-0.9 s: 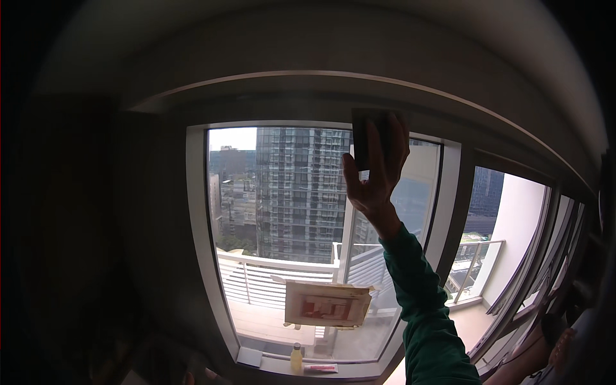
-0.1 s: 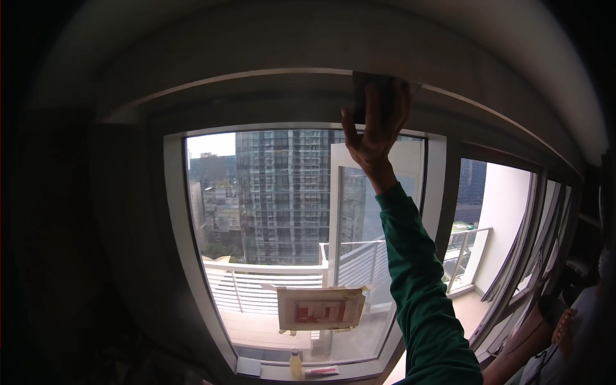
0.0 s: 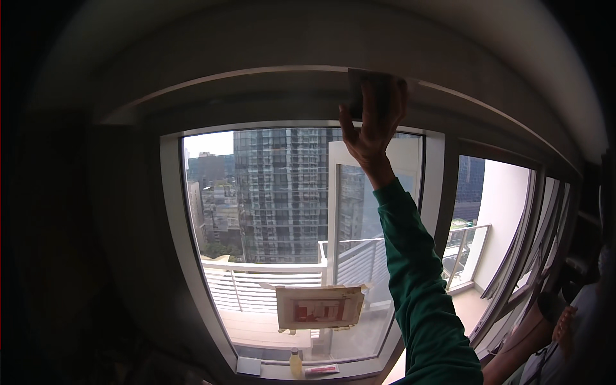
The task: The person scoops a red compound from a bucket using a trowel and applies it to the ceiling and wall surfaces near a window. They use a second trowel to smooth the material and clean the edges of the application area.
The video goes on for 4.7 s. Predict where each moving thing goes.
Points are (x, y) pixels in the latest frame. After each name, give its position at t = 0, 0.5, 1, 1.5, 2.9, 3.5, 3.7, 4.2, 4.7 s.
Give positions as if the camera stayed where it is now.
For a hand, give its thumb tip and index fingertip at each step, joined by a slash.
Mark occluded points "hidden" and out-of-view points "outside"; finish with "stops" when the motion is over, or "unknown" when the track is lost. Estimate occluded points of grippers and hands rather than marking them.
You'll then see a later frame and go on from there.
dark rectangular metal scraper: (372, 95) (388, 104) (390, 100) (401, 106) (421, 109) (383, 108) (329, 107) (450, 122) (319, 218)
left hand: outside outside outside/(198, 383) outside/(199, 384) outside outside outside (225, 375)/(229, 372) (213, 352)/(223, 350)
right hand: (342, 105)/(360, 82) (357, 114)/(376, 91) (358, 108)/(383, 87) (371, 113)/(393, 91) (391, 104)/(409, 88) (356, 104)/(396, 87) (300, 117)/(337, 85) (466, 122)/(458, 113) (329, 221)/(329, 206)

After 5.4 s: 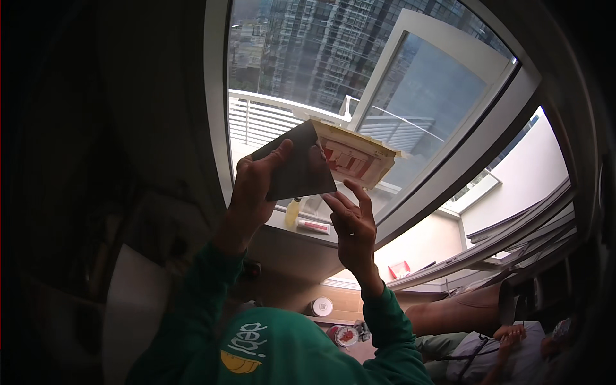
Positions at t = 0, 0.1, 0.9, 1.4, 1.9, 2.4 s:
dark rectangular metal scraper: (334, 199) (353, 199) (348, 180) outside outside outside
dark rectangular metal scraper with red putty: (295, 164) (296, 168) (228, 61) (226, 20) (222, 21) (221, 23)
left hand: (289, 142)/(299, 147) (293, 147)/(300, 151) (227, 44)/(237, 45) (232, 3)/(237, 1) (225, 5)/(227, 0) (225, 8)/(228, 4)
right hand: (337, 212)/(331, 191) (353, 217)/(348, 198) (388, 183)/(356, 165) outside unknown

